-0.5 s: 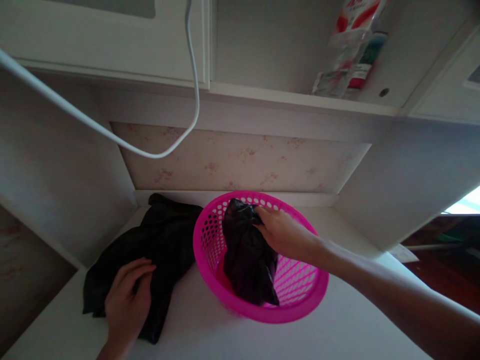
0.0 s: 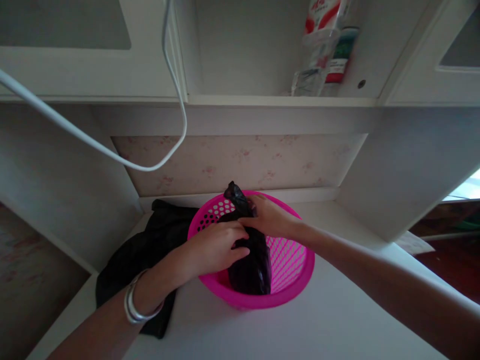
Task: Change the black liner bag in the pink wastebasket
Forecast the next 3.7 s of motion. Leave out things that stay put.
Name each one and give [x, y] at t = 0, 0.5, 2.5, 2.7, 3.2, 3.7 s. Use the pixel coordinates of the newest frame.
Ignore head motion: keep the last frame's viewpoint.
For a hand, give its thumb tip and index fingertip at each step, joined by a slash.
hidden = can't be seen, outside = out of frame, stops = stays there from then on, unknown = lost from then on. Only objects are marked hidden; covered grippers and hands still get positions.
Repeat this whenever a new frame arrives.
black bag with trash: [247, 250] [249, 246] [249, 247] [249, 244] [256, 259] [246, 268]
left hand: [248, 250]/[252, 241] [231, 233]/[235, 243] [211, 277]/[225, 243] [201, 262]/[212, 255] [165, 276]/[193, 269] [166, 318]/[174, 343]
right hand: [240, 221]/[243, 212] [260, 237]/[256, 240] [299, 231]/[279, 223] [304, 221]/[291, 220] [343, 317]/[316, 316] [310, 288]/[316, 307]

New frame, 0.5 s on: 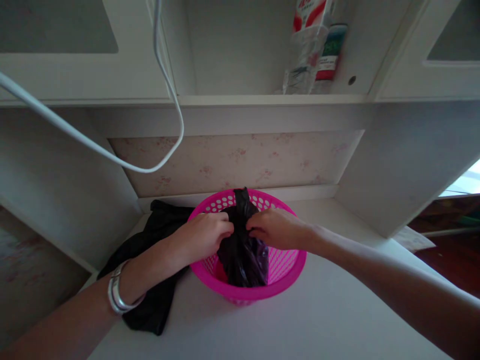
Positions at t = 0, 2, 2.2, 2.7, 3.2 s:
black bag with trash: [243, 243] [239, 243] [241, 241] [248, 255] [240, 264]
left hand: [226, 230]/[230, 240] [201, 272]/[214, 239] [193, 258]/[205, 252] [159, 272]/[187, 265] [160, 313]/[169, 337]
right hand: [254, 234]/[251, 237] [289, 227]/[268, 219] [296, 218]/[284, 217] [332, 310]/[306, 310] [303, 283]/[308, 301]

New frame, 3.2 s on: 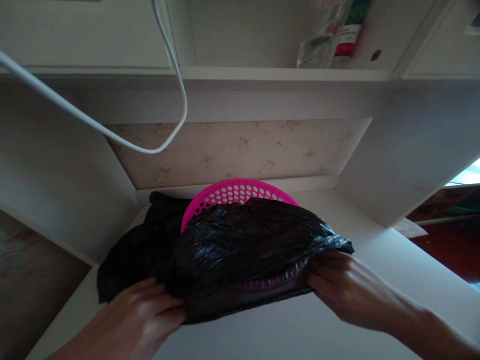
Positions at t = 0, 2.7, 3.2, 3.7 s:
pink plastic wastebasket: [244, 238] [246, 243] [247, 250] [245, 244]
black bag with trash: [247, 255] [246, 245] [247, 253] [245, 248]
left hand: [167, 307]/[177, 329] [202, 238]/[201, 238] [190, 277]/[170, 247] [212, 282]/[206, 260]
right hand: [313, 272]/[319, 290] [285, 238]/[282, 236] [314, 258]/[311, 232] [291, 258]/[289, 243]

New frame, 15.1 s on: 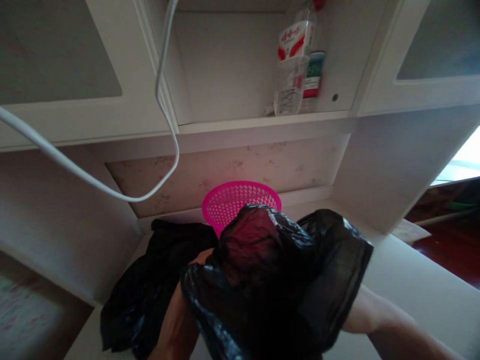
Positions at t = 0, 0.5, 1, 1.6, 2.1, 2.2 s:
black bag with trash: hidden [244, 281] [234, 274] [232, 272] [235, 276] [235, 276]

